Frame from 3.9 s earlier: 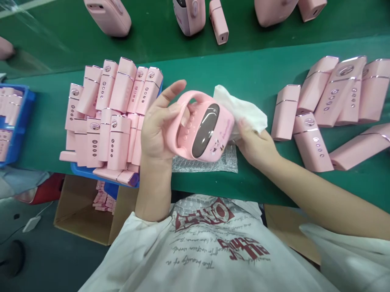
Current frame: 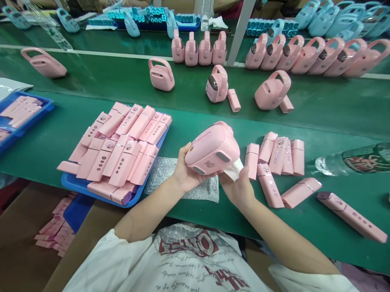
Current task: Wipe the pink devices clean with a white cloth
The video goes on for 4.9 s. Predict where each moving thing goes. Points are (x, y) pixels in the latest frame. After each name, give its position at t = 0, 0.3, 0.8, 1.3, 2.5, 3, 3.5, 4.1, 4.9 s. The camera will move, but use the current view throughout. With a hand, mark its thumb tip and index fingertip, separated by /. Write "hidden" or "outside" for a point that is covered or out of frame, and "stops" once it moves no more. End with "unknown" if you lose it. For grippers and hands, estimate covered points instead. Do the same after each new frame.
pink speaker with handle: (213, 149) (209, 147) (220, 155) (230, 167) (168, 88) (158, 81) stops
pink speaker with handle: (161, 75) (161, 75) (161, 75) (161, 75) (161, 75) (161, 75) (161, 72) (192, 176) (175, 174)
white cloth: (234, 169) (238, 154) (251, 144) (262, 151) hidden (152, 58) (187, 71) (229, 153) (203, 122)
pink rectangular microphone: (251, 161) (251, 161) (251, 161) (251, 161) (251, 161) (251, 161) (251, 161) (251, 161) (193, 103)
left hand: (192, 140)/(215, 146) (191, 140)/(210, 143) (218, 173)/(212, 143) (226, 188)/(223, 151) (230, 212)/(224, 208) unknown
right hand: (244, 162)/(218, 146) (256, 161)/(226, 144) (265, 155)/(237, 138) (268, 163)/(257, 153) (154, 72)/(158, 71) (141, 54)/(147, 51) (183, 77)/(187, 76) (219, 162)/(222, 148) (195, 117)/(197, 109)

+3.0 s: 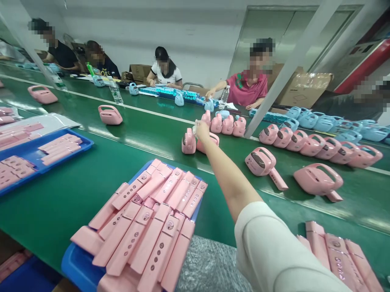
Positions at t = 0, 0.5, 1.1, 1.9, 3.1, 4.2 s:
pink speaker with handle: (208, 143) (220, 154) outside outside (276, 289) (278, 273)
white cloth: (196, 128) (227, 145) (299, 262) (239, 192) (283, 281) hidden
pink rectangular microphone: outside outside outside (236, 176) (261, 172) (261, 172)
right hand: (190, 125)/(193, 123) (223, 149)/(225, 147) (289, 276)/(285, 249) (232, 186)/(232, 177) outside/(267, 268) unknown

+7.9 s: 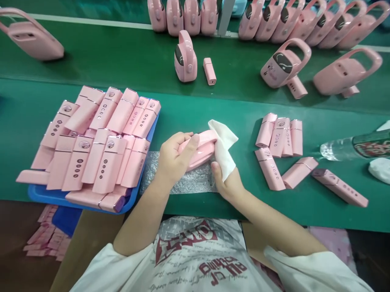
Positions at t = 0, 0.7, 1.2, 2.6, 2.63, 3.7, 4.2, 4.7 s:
white cloth: (224, 146) (213, 153) (223, 147) (223, 148) (225, 148) (215, 149) (219, 148) (230, 138)
right hand: (211, 165)/(209, 141) (204, 173)/(206, 146) (208, 168)/(212, 143) (217, 155)/(215, 157) (222, 152)/(219, 155) (211, 156)/(207, 144) (216, 165)/(210, 149) (228, 156)/(220, 149)

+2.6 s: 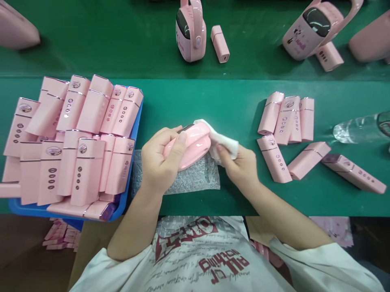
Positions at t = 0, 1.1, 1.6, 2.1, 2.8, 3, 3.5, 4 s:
pink speaker with handle: (189, 145) (187, 142) (186, 142) (187, 141) (189, 150) (188, 152) (186, 143) (190, 156)
white cloth: (221, 142) (208, 145) (212, 144) (226, 130) (228, 133) (253, 121) (213, 128) hidden
left hand: (183, 135)/(183, 153) (183, 137)/(186, 155) (180, 132)/(183, 150) (180, 128)/(181, 146) (150, 117)/(150, 150) (142, 114)/(147, 149) (164, 121)/(172, 135) (164, 132)/(164, 150)
right hand: (216, 147)/(214, 149) (204, 154)/(198, 139) (209, 164)/(200, 147) (224, 152)/(215, 144) (240, 136)/(223, 134) (260, 134)/(243, 124) (202, 165)/(192, 145) unknown

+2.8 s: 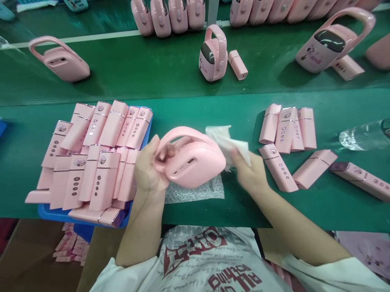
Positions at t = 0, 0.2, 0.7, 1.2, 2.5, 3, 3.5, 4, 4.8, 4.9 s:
pink speaker with handle: (192, 160) (191, 162) (190, 153) (193, 165) hidden (217, 185) (224, 155) (230, 157) (225, 153) (221, 150)
white cloth: (228, 144) (250, 133) (212, 141) hidden (220, 179) (212, 138) (246, 123) (236, 119) (239, 114) (244, 112)
left hand: (159, 133)/(159, 160) (153, 131)/(156, 159) (171, 136)/(177, 147) (170, 145)/(170, 160) unknown
right hand: (239, 146)/(224, 144) (257, 144)/(241, 136) (205, 174)/(194, 155) unknown

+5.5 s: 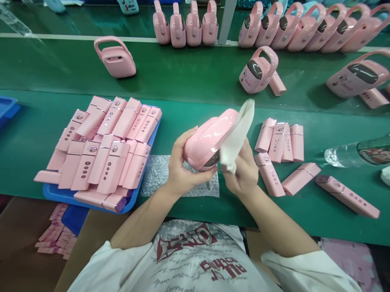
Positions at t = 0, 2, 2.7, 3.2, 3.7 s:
pink speaker with handle: (210, 141) (204, 142) (196, 148) (198, 148) hidden
white cloth: (237, 136) (243, 129) (234, 158) (232, 138) (226, 140)
left hand: (218, 170)/(197, 132) (181, 132)/(204, 133) (176, 126)/(192, 131) (172, 130)/(182, 134) unknown
right hand: (222, 169)/(212, 154) (236, 152)/(228, 128) (227, 155)/(205, 148) (230, 147)/(215, 139) (221, 168)/(213, 147)

